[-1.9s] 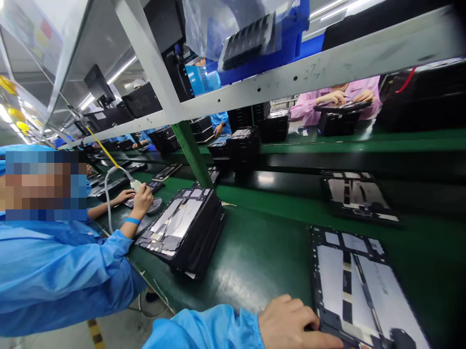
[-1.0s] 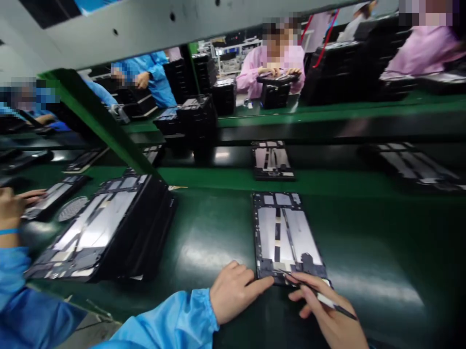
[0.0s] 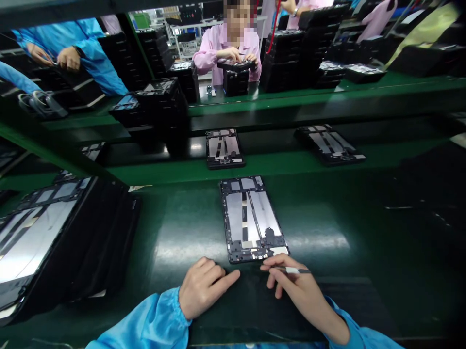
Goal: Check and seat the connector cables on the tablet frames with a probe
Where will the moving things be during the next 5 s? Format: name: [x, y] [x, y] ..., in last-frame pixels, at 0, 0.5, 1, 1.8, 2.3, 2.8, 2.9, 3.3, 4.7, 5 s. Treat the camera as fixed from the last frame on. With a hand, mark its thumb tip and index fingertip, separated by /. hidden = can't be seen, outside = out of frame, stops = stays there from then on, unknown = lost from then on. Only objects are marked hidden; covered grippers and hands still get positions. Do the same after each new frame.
black tweezers probe with white tape: [290, 270] [273, 295] [271, 236] [256, 228] [258, 228] [272, 235] [273, 235] [272, 235] hidden [277, 219]
open black tablet frame: [251, 219] [251, 219] [248, 216] [245, 213] [245, 211] [249, 212] [251, 212] [254, 209] [201, 149] [201, 149]
open black tablet frame: [224, 147] [224, 147] [224, 147] [224, 147] [224, 147] [224, 147] [224, 147] [224, 147] [163, 152] [164, 155]
left hand: [229, 280]/[239, 275] [242, 329]/[256, 323] [236, 285]/[244, 280] [231, 266]/[237, 261] [227, 267]/[239, 259] [227, 266]/[239, 259] [227, 266]/[240, 258] [226, 265]/[240, 257] [159, 152]/[152, 151] [145, 151]/[140, 152]
right hand: [267, 266]/[262, 268] [255, 299]/[261, 304] [252, 242]/[259, 247] [241, 237]/[247, 240] [245, 234]/[250, 239] [257, 237]/[260, 246] stops

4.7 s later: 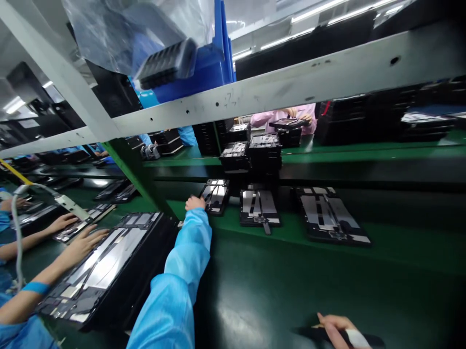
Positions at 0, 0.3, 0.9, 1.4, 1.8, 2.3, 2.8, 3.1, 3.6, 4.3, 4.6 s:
black tweezers probe with white tape: hidden [353, 335] outside outside outside outside outside outside outside outside outside
open black tablet frame: [215, 196] [215, 198] [291, 332] [308, 331] [308, 326] [305, 318] [306, 316] [304, 314] [302, 311] [304, 314] [305, 318]
left hand: [212, 195]/[206, 192] [202, 192]/[198, 192] [248, 300]/[249, 286] outside/[269, 333] outside outside outside outside outside outside outside

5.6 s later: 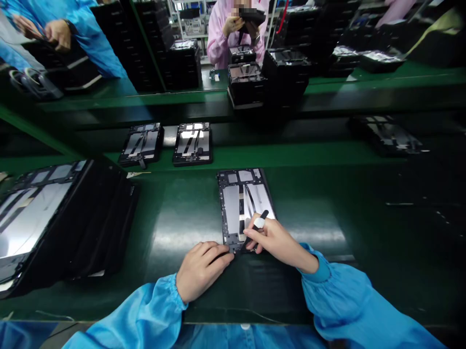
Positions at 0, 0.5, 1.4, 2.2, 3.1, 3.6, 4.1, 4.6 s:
black tweezers probe with white tape: [258, 223] [254, 222] [271, 227] [270, 228] [296, 227] [287, 225] [277, 223] [283, 223]
open black tablet frame: [246, 208] [245, 206] [246, 205] [249, 204] [240, 144] [232, 123] stops
open black tablet frame: [193, 143] [193, 143] [193, 143] [193, 143] [193, 143] [147, 141] [155, 143] [166, 145]
left hand: [227, 262]/[234, 257] [225, 258]/[233, 253] [222, 257]/[235, 250] [223, 256]/[238, 249] [241, 171]/[241, 165] [141, 145]/[133, 143] unknown
right hand: [242, 230]/[249, 233] [239, 230]/[245, 234] [255, 229]/[258, 235] [254, 230]/[258, 238] [280, 218]/[273, 219] unknown

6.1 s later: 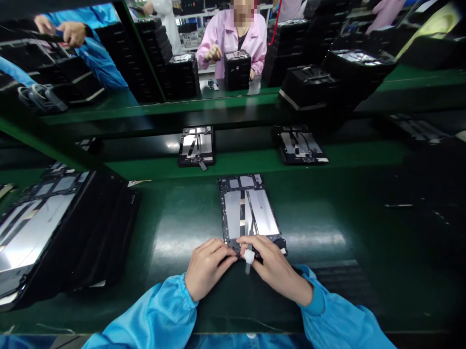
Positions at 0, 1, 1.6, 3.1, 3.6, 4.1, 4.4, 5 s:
black tweezers probe with white tape: [249, 257] [258, 258] [277, 263] [261, 262] [266, 248] [270, 235] [257, 231] [250, 224]
left hand: [236, 257]/[236, 256] [225, 263]/[238, 255] [226, 264]/[238, 254] [238, 308]/[243, 292] [238, 302]/[237, 291] [227, 283]/[230, 275] [226, 267]/[230, 262] [225, 267]/[233, 260]
right hand: [249, 252]/[236, 244] [253, 251]/[241, 243] [263, 257]/[256, 257] [248, 267]/[251, 271] unknown

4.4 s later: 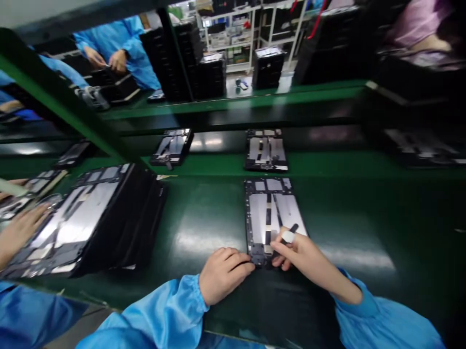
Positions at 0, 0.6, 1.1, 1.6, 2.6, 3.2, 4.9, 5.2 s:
black tweezers probe with white tape: [288, 238] [278, 230] [278, 230] [278, 231] [300, 241] [304, 242] [297, 213] [302, 226]
open black tablet frame: [275, 219] [271, 218] [272, 219] [272, 219] [269, 219] [267, 219] [237, 139] [237, 139]
left hand: [249, 270]/[254, 266] [249, 269]/[257, 264] [249, 268]/[257, 263] [248, 268]/[257, 263] [248, 264]/[262, 261] [255, 265]/[267, 261] unknown
right hand: [265, 241]/[274, 246] [262, 239]/[267, 241] [261, 240]/[267, 241] [262, 240]/[268, 241] [282, 241]/[285, 250] [285, 240]/[291, 252] [280, 213]/[286, 194] unknown

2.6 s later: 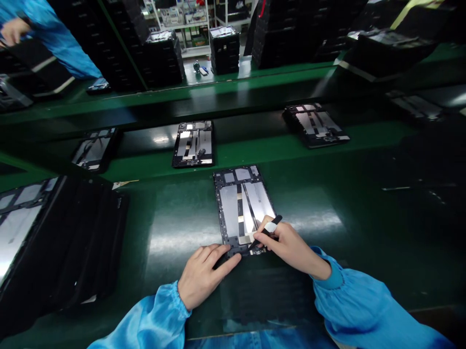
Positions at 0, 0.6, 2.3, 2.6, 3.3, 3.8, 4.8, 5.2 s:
black tweezers probe with white tape: [269, 228] [273, 228] [267, 199] [271, 211] [285, 250] [258, 261] [254, 263] [251, 268]
open black tablet frame: [245, 208] [243, 209] [204, 132] stops
open black tablet frame: [194, 143] [194, 143] hidden hidden [255, 227] [241, 218] [241, 213] [242, 214]
right hand: [253, 233]/[257, 240] [255, 230]/[262, 240] [251, 203]/[255, 182] unknown

